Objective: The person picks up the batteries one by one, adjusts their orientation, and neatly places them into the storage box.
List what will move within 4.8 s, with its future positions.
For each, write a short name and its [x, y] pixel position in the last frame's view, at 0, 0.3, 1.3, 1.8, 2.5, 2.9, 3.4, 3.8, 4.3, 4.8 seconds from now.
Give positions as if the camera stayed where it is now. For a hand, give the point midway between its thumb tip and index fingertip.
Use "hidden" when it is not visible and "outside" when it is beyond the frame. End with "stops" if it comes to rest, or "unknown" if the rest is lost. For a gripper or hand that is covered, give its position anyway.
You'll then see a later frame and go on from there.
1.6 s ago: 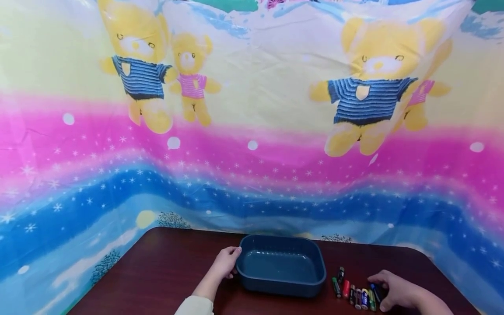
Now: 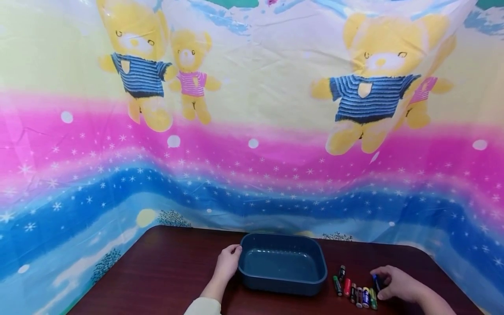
black battery with blue tip: [377, 283] [374, 274] [347, 246] [342, 242] [325, 235] [320, 232] [311, 228] [305, 227] [298, 225] [290, 227]
right hand: [378, 285] [375, 275] [350, 248] [345, 244] [328, 237] [322, 235] [314, 230] [307, 229] [301, 227] [294, 227]

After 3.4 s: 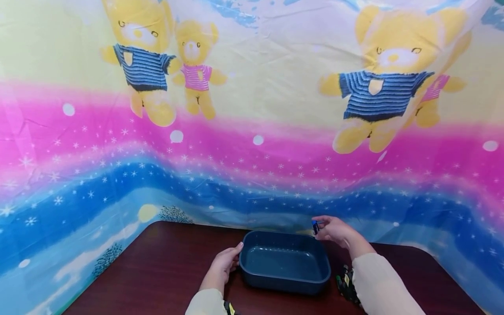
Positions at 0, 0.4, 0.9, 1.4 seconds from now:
black battery with blue tip: [316, 227] [310, 226] [303, 225] [295, 226]
right hand: [318, 229] [311, 229] [305, 226] [297, 226]

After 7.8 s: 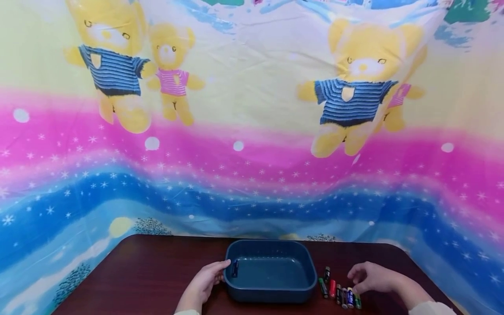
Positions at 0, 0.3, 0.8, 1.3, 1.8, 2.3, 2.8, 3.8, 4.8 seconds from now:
green and gold battery: [357, 300] [357, 300] [357, 298] [357, 297] [356, 297] [357, 297] [357, 296] hidden [340, 255]

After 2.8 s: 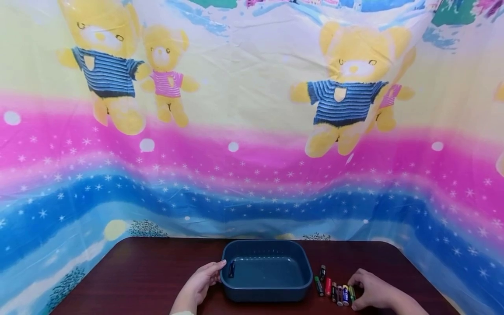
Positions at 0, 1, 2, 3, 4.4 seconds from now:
green and gold battery: [352, 294] hidden [335, 253] [319, 241] [288, 229]

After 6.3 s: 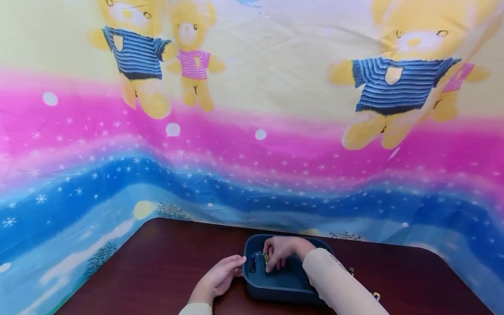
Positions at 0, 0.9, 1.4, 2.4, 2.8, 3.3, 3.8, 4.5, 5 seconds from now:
blue battery with gold tip: [377, 304] [377, 304] [377, 304] [377, 304] [377, 304] [377, 304] [377, 303] [382, 304] [379, 286]
right hand: [268, 262] [258, 264] [262, 251] [310, 241] [347, 259] [371, 284] [382, 303] [385, 307] [384, 291]

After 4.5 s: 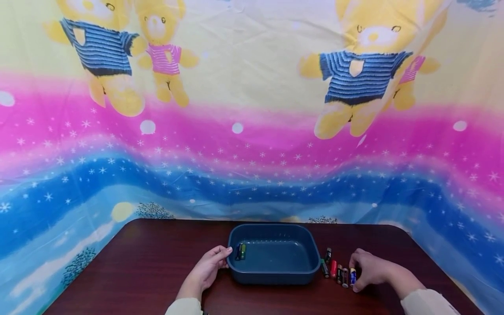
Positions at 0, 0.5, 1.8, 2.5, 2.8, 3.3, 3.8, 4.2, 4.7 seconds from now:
blue battery with gold tip: [354, 277] [351, 262] [323, 225] [306, 217] [295, 210] [276, 213] [270, 225] [268, 228] [259, 234]
right hand: [357, 280] [356, 266] [326, 225] [308, 217] [298, 210] [280, 213] [274, 226] [271, 229] [262, 234]

